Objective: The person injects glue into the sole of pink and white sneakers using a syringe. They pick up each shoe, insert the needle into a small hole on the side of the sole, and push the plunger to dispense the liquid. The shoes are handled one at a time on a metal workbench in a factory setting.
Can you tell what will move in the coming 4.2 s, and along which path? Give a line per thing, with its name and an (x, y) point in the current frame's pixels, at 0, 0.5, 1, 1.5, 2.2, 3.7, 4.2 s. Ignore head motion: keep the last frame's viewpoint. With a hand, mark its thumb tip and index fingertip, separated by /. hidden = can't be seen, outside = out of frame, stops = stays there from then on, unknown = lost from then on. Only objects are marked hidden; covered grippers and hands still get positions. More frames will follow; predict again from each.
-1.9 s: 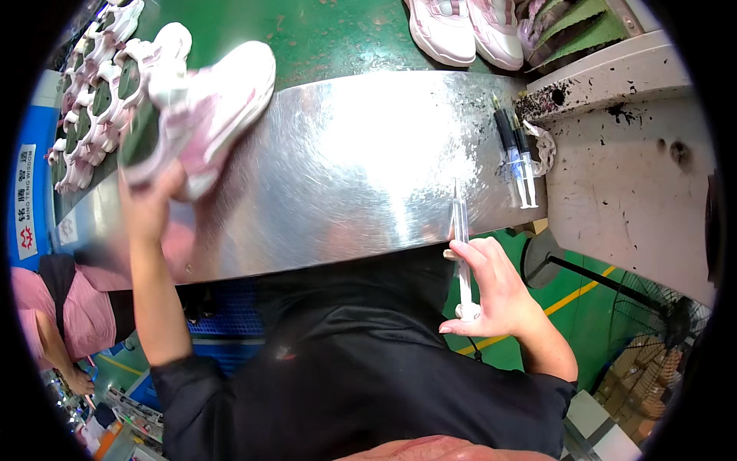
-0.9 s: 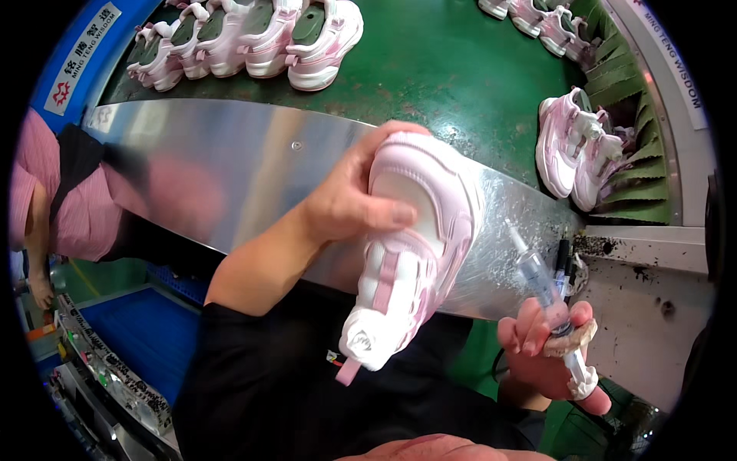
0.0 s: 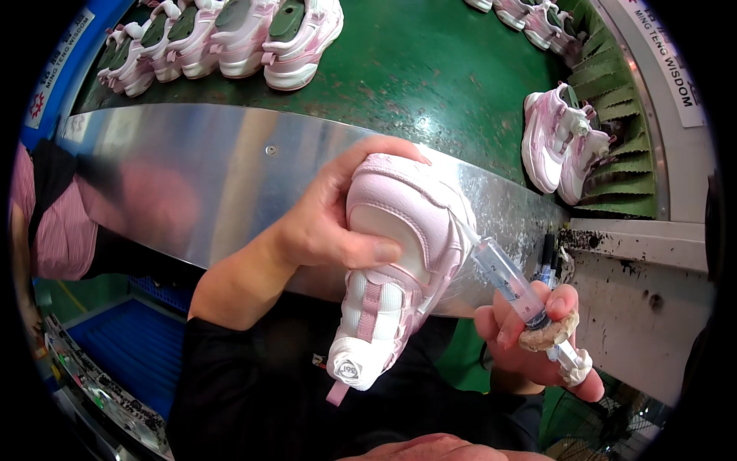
clear glue syringe: (518, 295) (504, 299) (475, 320) (470, 334) (473, 320) (464, 342) (463, 339)
pink and white sneaker: (401, 265) (390, 249) (377, 235) (366, 246) (364, 239) (358, 249) (355, 251)
left hand: (392, 259)/(419, 157) (375, 220)/(397, 130) (340, 164)/(381, 142) (327, 141)/(361, 141) (313, 151)/(321, 163) (328, 123)/(350, 129) (335, 126)/(359, 131)
right hand: (604, 398)/(557, 308) (577, 392)/(537, 309) (550, 399)/(505, 328) (550, 400)/(493, 338) (553, 387)/(500, 329) (537, 403)/(484, 350) (540, 391)/(484, 346)

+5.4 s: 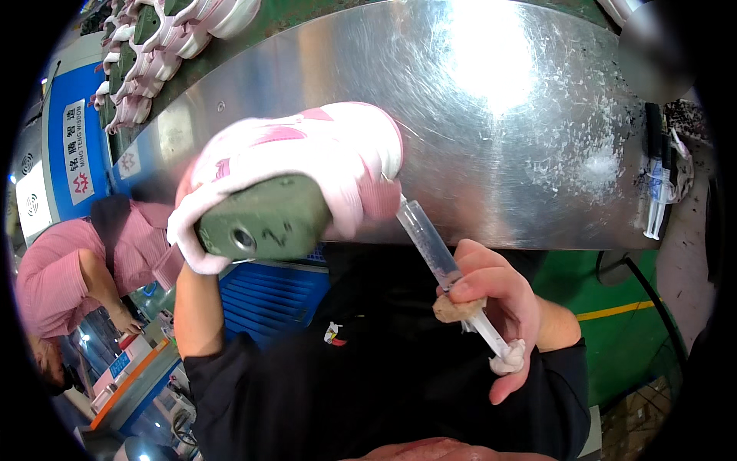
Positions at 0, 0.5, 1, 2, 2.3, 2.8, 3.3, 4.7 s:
clear glue syringe: (443, 265) (416, 274) (464, 383) (514, 396) (495, 368) (576, 342) (512, 218) (592, 210)
pink and white sneaker: (294, 184) (308, 201) (343, 188) (377, 173) (375, 141) (331, 178) (336, 193) outside
left hand: (240, 208)/(227, 165) (284, 291)/(298, 234) (372, 302)/(410, 259) (433, 272)/(480, 248) (438, 255)/(496, 236) (320, 294)/(342, 225) (271, 247)/(244, 220) outside
right hand: (491, 403)/(457, 287) (456, 417)/(422, 299) outside/(452, 425) outside/(472, 435) (424, 435)/(454, 398) (463, 416)/(558, 388) (432, 378)/(517, 258) (539, 271)/(592, 214)

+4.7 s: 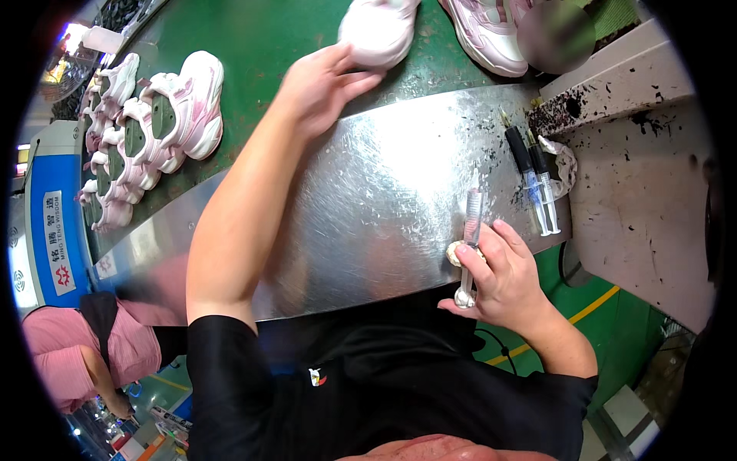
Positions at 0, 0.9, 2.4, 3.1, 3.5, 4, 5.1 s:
clear glue syringe: (470, 242) (429, 293) (550, 267) (537, 291) (477, 317) (464, 321) (355, 307)
pink and white sneaker: (380, 29) (416, 23) stops
pink and white sneaker: (192, 106) (192, 106) (192, 106) (192, 106) (207, 88) (199, 154) (233, 289)
left hand: (341, 50)/(358, 53) (366, 295)/(375, 267) (408, 211)/(418, 189) (328, 76)/(331, 69) (205, 125)/(186, 113) (169, 177)/(166, 165) (218, 273)/(203, 192)
right hand: (448, 302)/(460, 246) (489, 404)/(447, 259) (516, 379)/(557, 258) (494, 389)/(541, 289) (452, 359)/(469, 294) (447, 365)/(459, 307) outside/(336, 349)

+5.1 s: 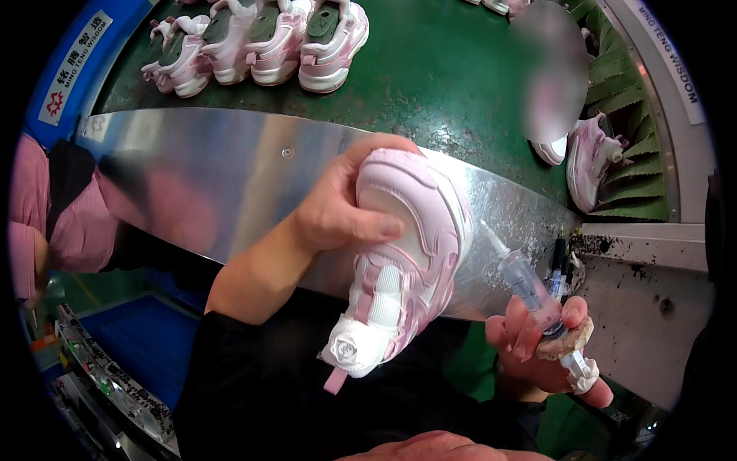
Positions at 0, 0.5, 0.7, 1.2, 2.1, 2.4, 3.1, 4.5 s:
clear glue syringe: (541, 302) (510, 291) (513, 293) (510, 293) (480, 324) (475, 339) (467, 347) (463, 348)
pink and white sneaker: (403, 256) (388, 259) (388, 257) (393, 254) (392, 246) (391, 255) hidden hidden
left hand: (395, 232)/(419, 151) (396, 264)/(427, 175) (397, 262)/(427, 171) (387, 240)/(412, 152) (351, 171)/(385, 142) (345, 155)/(384, 143) unknown
right hand: (606, 406)/(573, 312) (607, 393)/(543, 300) (605, 400)/(548, 305) (593, 403)/(540, 305) (551, 408)/(509, 335) (548, 409)/(503, 347) (535, 419)/(486, 356) (531, 411)/(484, 357)

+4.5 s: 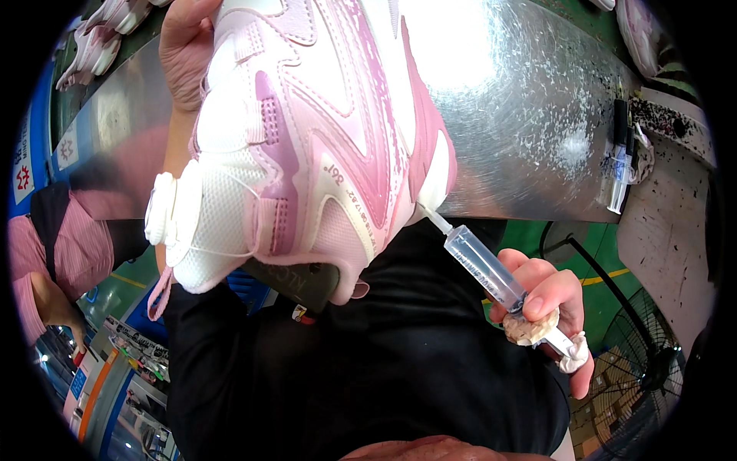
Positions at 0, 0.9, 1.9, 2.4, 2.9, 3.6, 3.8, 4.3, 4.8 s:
clear glue syringe: (497, 282) (486, 287) (436, 240) (438, 286) (509, 363) (532, 376) (532, 373) (510, 339) (556, 328)
pink and white sneaker: hidden (314, 141) (280, 172) (290, 174) (337, 165) (370, 170) (373, 169) (388, 109) (395, 100)
right hand: (585, 400)/(531, 310) (541, 413)/(513, 322) (476, 378)/(453, 264) (483, 432)/(449, 317) outside/(503, 410) outside/(519, 416) outside/(516, 413) (432, 417)/(483, 372) (452, 393)/(530, 363)

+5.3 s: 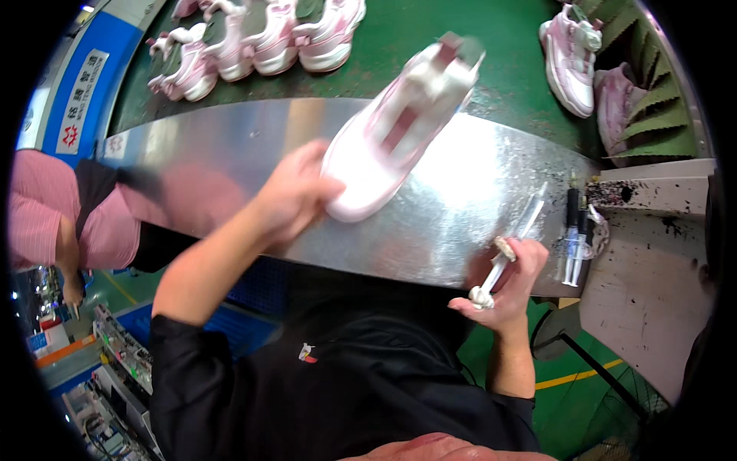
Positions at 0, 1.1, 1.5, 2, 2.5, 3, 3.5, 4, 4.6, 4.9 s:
clear glue syringe: (512, 240) (505, 283) (511, 287) (497, 294) (396, 248) (390, 241) (399, 228) (408, 245) (419, 280) (419, 304)
pink and white sneaker: (397, 129) (532, 60) stops
pink and white sneaker: (329, 35) (303, 91) (322, 164) (264, 211) (188, 202) (178, 198) (187, 192) (223, 191) (292, 198) (302, 213)
left hand: (349, 181)/(357, 150) (279, 106)/(273, 64) (284, 127)/(290, 95) (286, 138)/(310, 84) (267, 202)/(305, 112) (266, 207)/(305, 112) (270, 197)/(295, 101) (268, 177)/(292, 92) (259, 140)/(294, 104) (262, 123)/(283, 122)
right hand: (448, 302)/(511, 240) (450, 356)/(506, 284) (473, 357)/(523, 279) (530, 442)/(518, 286) outside/(403, 249) outside/(398, 251) (522, 444)/(409, 246) (508, 437)/(427, 268) (502, 414)/(435, 300) (506, 416)/(428, 318)

